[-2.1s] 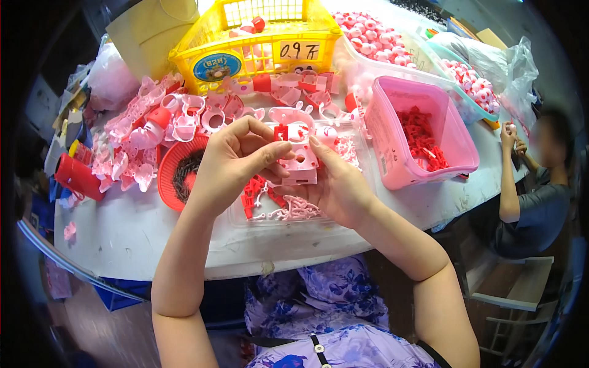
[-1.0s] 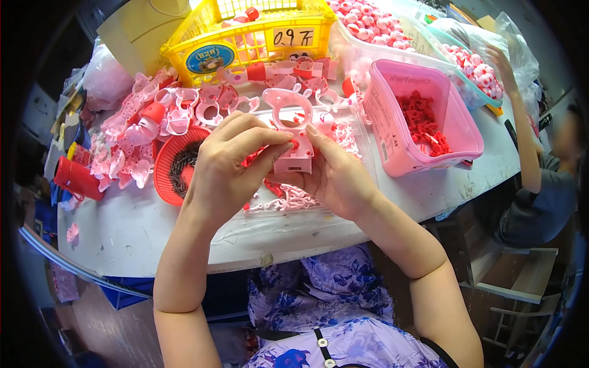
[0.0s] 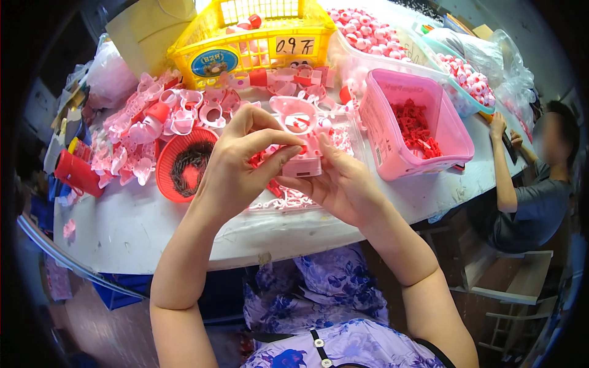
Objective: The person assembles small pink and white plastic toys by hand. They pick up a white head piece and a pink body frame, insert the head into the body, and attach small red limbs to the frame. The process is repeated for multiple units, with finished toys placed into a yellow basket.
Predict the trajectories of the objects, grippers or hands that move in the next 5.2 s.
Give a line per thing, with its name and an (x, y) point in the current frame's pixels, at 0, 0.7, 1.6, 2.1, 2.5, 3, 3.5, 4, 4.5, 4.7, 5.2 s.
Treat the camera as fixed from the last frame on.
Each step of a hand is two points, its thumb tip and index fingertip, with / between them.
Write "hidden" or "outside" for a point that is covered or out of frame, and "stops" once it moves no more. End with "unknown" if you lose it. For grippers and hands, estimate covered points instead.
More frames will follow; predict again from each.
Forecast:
pink toy body frame: (301, 145) (351, 216) (340, 231) (316, 247) (329, 249) (319, 250) (300, 251) (313, 244) (309, 255) (308, 259) (297, 273)
small red plastic insert: (302, 149) (352, 223) (341, 240) (320, 258) (331, 260) (323, 261) (307, 261) (320, 254) (315, 265) (312, 268) (301, 282)
white toy head with red stem: hidden hidden (257, 152) (174, 280) (205, 277) (205, 280) (206, 276) (210, 278) (205, 277) stops
left hand: (292, 155)/(299, 141) (296, 174)/(300, 164) (264, 164)/(263, 147) (186, 280)/(168, 267) (214, 277)/(199, 270) (207, 279)/(197, 266) (213, 278)/(198, 263) (221, 279)/(202, 264) (214, 278)/(194, 264) (215, 279)/(195, 267) (204, 282)/(192, 264)
right hand: (329, 132)/(291, 138) (380, 209)/(335, 213) (363, 232)/(325, 227) (343, 245)/(302, 251) (354, 245)/(313, 251) (347, 248)/(306, 250) (329, 246)/(290, 253) (336, 244)/(302, 235) (337, 251)/(295, 256) (335, 251)/(294, 262) (317, 269)/(283, 268)

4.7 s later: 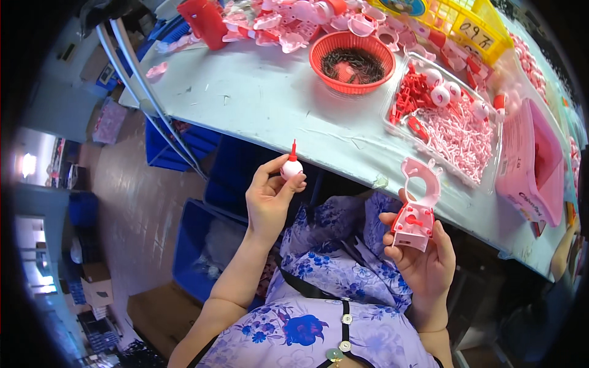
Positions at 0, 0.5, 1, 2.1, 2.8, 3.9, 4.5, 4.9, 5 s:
pink toy body frame: (416, 209) (398, 216) (409, 218) (402, 210) (408, 211) (410, 224) (405, 218) (409, 224) (409, 225)
small red plastic insert: (413, 220) (396, 227) (406, 227) (400, 220) (406, 221) (407, 233) (403, 226) (406, 232) (406, 233)
white toy head with red stem: (292, 169) (290, 168) (329, 176) (288, 166) (281, 168) (325, 171) (352, 175) (411, 200) (416, 205)
left hand: (300, 177)/(288, 154) (292, 172)/(287, 149) (336, 197)/(324, 158) (293, 168)/(284, 154) (291, 176)/(276, 153) (314, 175)/(323, 146) (354, 190)/(353, 153) (403, 222)/(419, 180) (407, 225)/(424, 186)
right hand: (443, 217)/(401, 204) (423, 221)/(384, 203) (429, 227)/(394, 214) (425, 219)/(388, 203) (430, 221)/(394, 206) (430, 236)/(400, 213) (427, 229)/(397, 204) (430, 235)/(398, 206) (430, 237)/(397, 209)

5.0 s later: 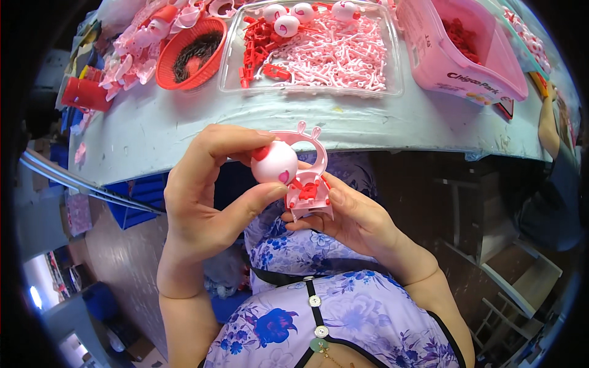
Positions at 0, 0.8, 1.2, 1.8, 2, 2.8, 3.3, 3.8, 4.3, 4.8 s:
pink toy body frame: (307, 180) (305, 183) (303, 181) (304, 178) (301, 176) (339, 155) (348, 150) (332, 144) stops
small red plastic insert: (308, 190) (306, 198) (305, 195) (305, 188) (311, 184) (338, 168) (347, 161) (331, 151) stops
white toy head with red stem: (274, 163) (295, 168) (299, 159) (301, 153) (297, 151) (341, 129) (350, 125) (336, 114) (327, 119) (332, 119)
pale pink toy arm: hidden hidden hidden hidden hidden hidden hidden (345, 120) (352, 147) (358, 152)
left hand: (281, 188)/(268, 137) (297, 187)/(295, 139) (293, 179)/(288, 153) (293, 197)/(288, 172) (297, 195)/(297, 182) (291, 67)/(292, 58) (302, 59)/(299, 51) (321, 123)/(327, 108) (325, 156)/(338, 142) (333, 153)/(335, 139)
right hand: (335, 184)/(293, 168) (329, 185)/(293, 164) (328, 191)/(290, 169) (331, 178)/(288, 167) (328, 178)/(288, 164) (371, 159)/(321, 153) (378, 155)/(330, 147) (363, 148)/(321, 133) (355, 153)/(315, 140) (362, 157)/(321, 139)

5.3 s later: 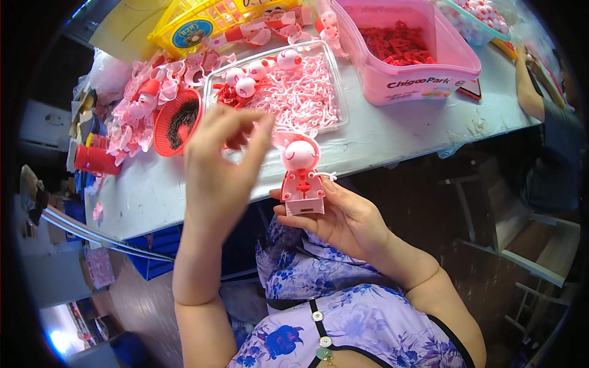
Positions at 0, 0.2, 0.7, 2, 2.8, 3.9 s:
pale pink toy arm: (324, 175) (327, 180) (331, 185) (326, 169) (321, 175) (315, 184)
pale pink toy arm: hidden hidden hidden (252, 155) (281, 175) (277, 184)
left hand: (268, 128)/(263, 117) (272, 115)/(263, 106) (267, 115)/(265, 103) (239, 161)/(241, 143) (268, 184)/(267, 173) (273, 184)/(263, 177)
right hand: (328, 176)/(292, 178) (330, 181)/(293, 184) (334, 187)/(290, 184) (328, 170)/(289, 168) (323, 177)/(285, 174) (319, 185)/(280, 186)

